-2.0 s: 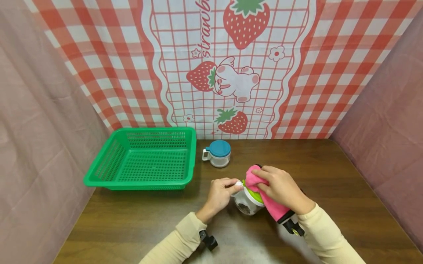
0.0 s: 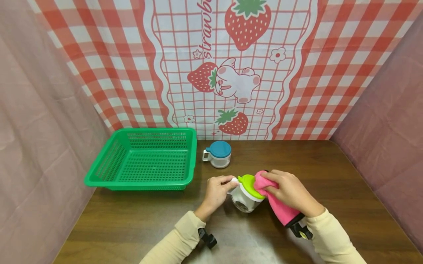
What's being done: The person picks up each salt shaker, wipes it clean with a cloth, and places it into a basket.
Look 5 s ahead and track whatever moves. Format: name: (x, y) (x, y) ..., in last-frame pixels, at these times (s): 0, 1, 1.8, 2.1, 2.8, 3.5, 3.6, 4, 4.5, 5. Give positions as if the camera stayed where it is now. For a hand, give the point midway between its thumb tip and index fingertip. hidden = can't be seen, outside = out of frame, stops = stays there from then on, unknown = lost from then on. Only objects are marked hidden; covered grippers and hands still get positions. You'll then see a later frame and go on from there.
salt shaker with lime green lid: (248, 194) (250, 201) (243, 193) (242, 190) (240, 187) (239, 185) (239, 185) (237, 183) (235, 180) (233, 177)
pink cloth: (278, 202) (269, 197) (274, 201) (278, 202) (282, 202) (286, 204) stops
left hand: (241, 179) (247, 185) (238, 180) (236, 178) (232, 175) (230, 174) (229, 174) (228, 173) (226, 171) (223, 168)
right hand: (265, 181) (258, 177) (262, 180) (266, 181) (272, 182) (276, 182) stops

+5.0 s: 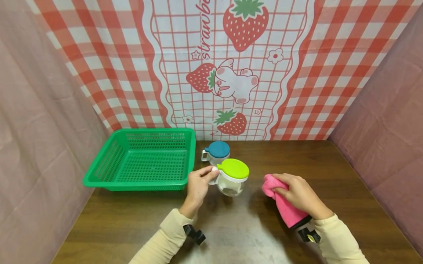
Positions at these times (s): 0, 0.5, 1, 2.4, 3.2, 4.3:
salt shaker with lime green lid: (232, 177) (230, 171) (221, 157) (186, 128) (172, 130) (165, 141)
pink cloth: (285, 203) (285, 203) (286, 203) (290, 202) (291, 201) (293, 203)
left hand: (222, 168) (219, 161) (210, 148) (179, 117) (164, 120) (159, 131)

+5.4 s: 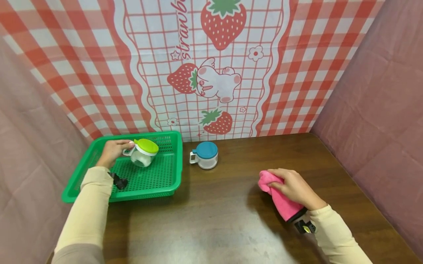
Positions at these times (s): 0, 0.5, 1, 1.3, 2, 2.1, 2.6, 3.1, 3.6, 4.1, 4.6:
salt shaker with lime green lid: (143, 153) (142, 153) (140, 154) (136, 155) (128, 157) (126, 158) (121, 157) (119, 157) (116, 158) stops
left hand: (139, 142) (140, 142) (137, 146) (131, 151) (119, 156) (118, 157) (109, 161) (105, 158) (108, 159) (106, 153) (106, 152)

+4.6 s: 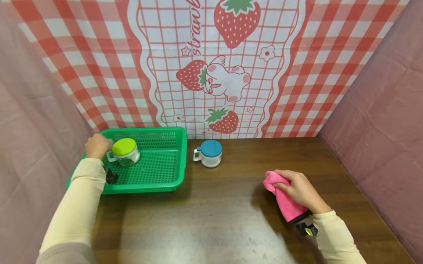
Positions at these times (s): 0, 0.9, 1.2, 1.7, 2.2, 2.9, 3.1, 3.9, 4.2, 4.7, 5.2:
left hand: (112, 145) (122, 136) (128, 132) (137, 129) (147, 127) (161, 129) (165, 130) (182, 136) (188, 137) (198, 139) (207, 141)

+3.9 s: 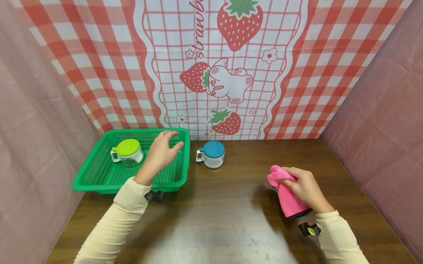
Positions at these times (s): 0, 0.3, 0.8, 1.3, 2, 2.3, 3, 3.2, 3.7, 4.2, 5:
salt shaker with blue lid: (213, 154) (213, 154) (213, 154) (213, 154) (213, 154) (213, 154) (214, 154) (214, 154) (220, 154) (224, 154) (224, 153)
left hand: (185, 137) (191, 138) (201, 139) (210, 142) (220, 150) (222, 153) (211, 148) (210, 148) (215, 149) stops

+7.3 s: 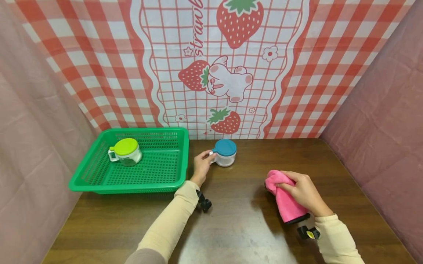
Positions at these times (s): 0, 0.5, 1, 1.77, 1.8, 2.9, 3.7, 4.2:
salt shaker with blue lid: (225, 153) (225, 153) (225, 152) (225, 153) (225, 153) (227, 156) (232, 159) (234, 162)
left hand: (219, 152) (219, 152) (219, 152) (219, 152) (219, 152) (220, 153) (225, 156) (226, 158)

